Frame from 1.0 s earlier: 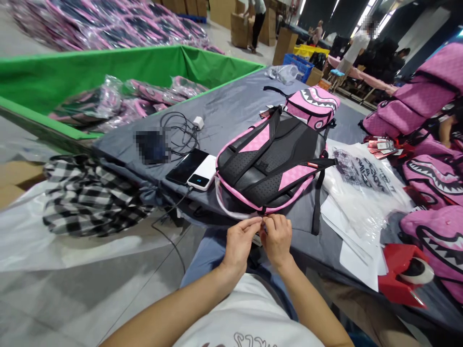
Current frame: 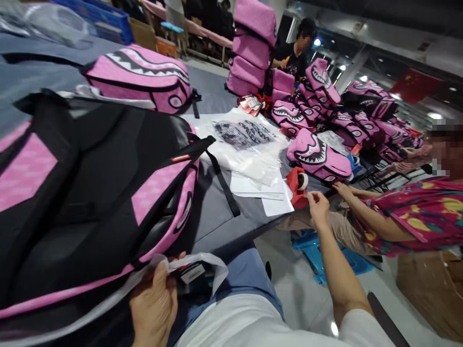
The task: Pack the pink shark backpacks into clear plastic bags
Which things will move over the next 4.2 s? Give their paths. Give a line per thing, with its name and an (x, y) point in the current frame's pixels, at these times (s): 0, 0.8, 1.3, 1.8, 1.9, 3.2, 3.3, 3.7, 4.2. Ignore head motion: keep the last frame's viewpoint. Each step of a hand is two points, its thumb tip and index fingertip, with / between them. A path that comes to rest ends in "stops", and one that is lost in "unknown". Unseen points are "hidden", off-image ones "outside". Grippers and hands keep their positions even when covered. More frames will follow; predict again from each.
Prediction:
pink and black shark backpack: (90, 200) (81, 207) (94, 195) (95, 196) (99, 193) (179, 238) (180, 233) (175, 225) (167, 203)
right hand: (306, 192)/(306, 196) (297, 198)/(302, 208) (163, 260)/(175, 259) (174, 249)/(176, 252) (178, 246)/(174, 252) (246, 268)/(238, 260) (245, 252)/(243, 246) (176, 225)/(176, 227) outside

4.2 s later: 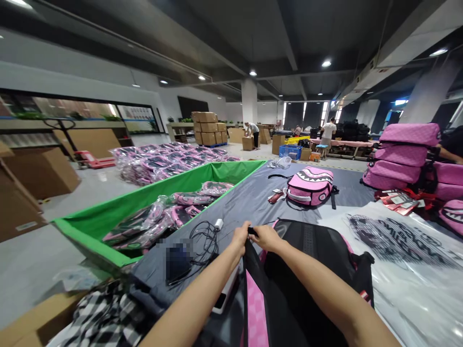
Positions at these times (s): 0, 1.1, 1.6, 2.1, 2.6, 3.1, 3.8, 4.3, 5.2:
pink and black shark backpack: (307, 289) (310, 317) (317, 316) (318, 311) (313, 318) (332, 332) (327, 318) (323, 306) (309, 314)
left hand: (248, 221)/(249, 229) (296, 214)/(281, 221) (294, 205)/(289, 213) (290, 205)/(287, 214) (323, 235)/(321, 226) (358, 270)/(361, 278) (382, 269)/(385, 262) (345, 327)/(342, 338) (297, 241)/(296, 229)

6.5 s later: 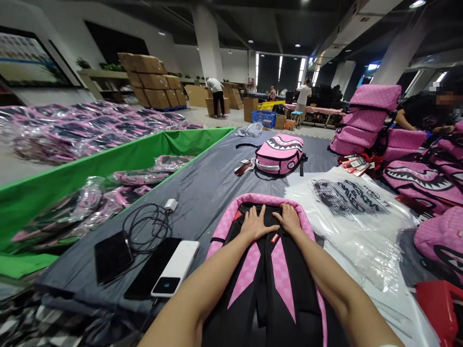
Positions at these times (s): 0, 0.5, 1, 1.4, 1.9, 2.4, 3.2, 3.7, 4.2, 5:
pink and black shark backpack: (264, 273) (264, 256) (262, 255) (260, 247) (263, 249) (264, 250) (263, 292) (264, 261) (264, 259) (262, 266)
clear plastic bag: hidden hidden hidden hidden hidden hidden hidden (346, 208) (348, 213) (354, 229)
left hand: (277, 225)/(262, 206) (275, 222)/(262, 202) (264, 200)/(257, 189) (278, 279)/(270, 279) (271, 259)/(277, 249) (272, 257)/(277, 247) (274, 279)/(279, 251) (272, 237)/(270, 218) (274, 244)/(282, 232) (325, 224)/(313, 231)
right hand: (274, 212)/(278, 208) (288, 207)/(286, 198) (262, 230)/(259, 221) (265, 227)/(264, 217) (250, 306)/(248, 299) (252, 328)/(256, 319) (262, 245)/(262, 228) (306, 202)/(306, 203) unknown

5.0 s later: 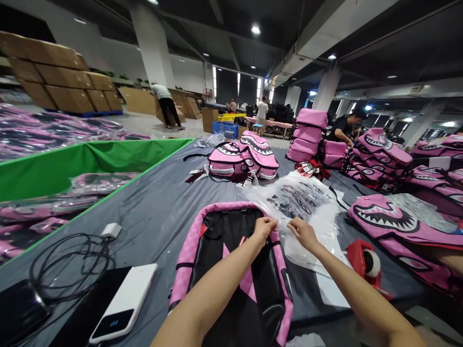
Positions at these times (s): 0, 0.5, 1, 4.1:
clear plastic bag: (300, 214) (301, 211) (309, 176) (228, 190)
right hand: (287, 224)/(288, 228) (289, 203)/(293, 212) (323, 115)/(317, 126) (259, 206)/(259, 210)

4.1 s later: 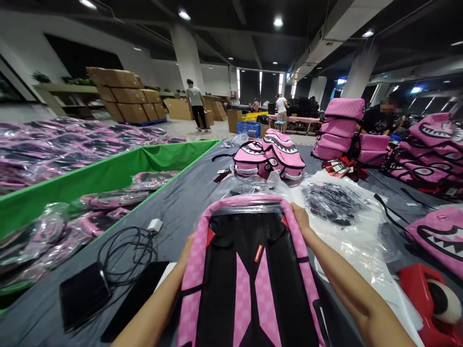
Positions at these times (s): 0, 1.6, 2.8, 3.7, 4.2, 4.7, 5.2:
pink and black shark backpack: (252, 275) (259, 303) (254, 248) stops
clear plastic bag: (253, 193) (260, 314) (245, 269) (245, 269) (268, 258) (247, 287) (256, 274)
left hand: (210, 231)/(209, 234) outside (306, 339)/(295, 345) outside (303, 300)/(315, 284) (311, 235)/(306, 224) outside
right hand: (285, 210)/(285, 214) outside outside/(312, 345) outside (334, 256)/(321, 256) (340, 328)/(330, 312) outside

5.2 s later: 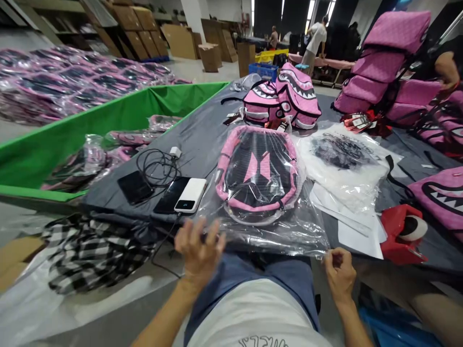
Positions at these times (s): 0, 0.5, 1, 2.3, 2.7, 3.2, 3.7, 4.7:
clear plastic bag: (259, 191) (252, 197) (260, 195) (258, 188) (260, 185) (258, 185) (265, 182) (256, 176)
left hand: (221, 239)/(218, 233) (180, 262)/(185, 263) (197, 228)/(201, 235) (177, 231)/(190, 231) (195, 206)/(198, 205) (255, 218)/(249, 215) (262, 205)/(256, 210) (261, 207)/(258, 211)
right hand: (329, 252)/(332, 255) (339, 267)/(342, 269) (319, 234)/(322, 242) (335, 237)/(328, 239) (325, 218)/(322, 220) (329, 220)/(324, 220) (332, 205)/(329, 208) (419, 245)/(414, 255)

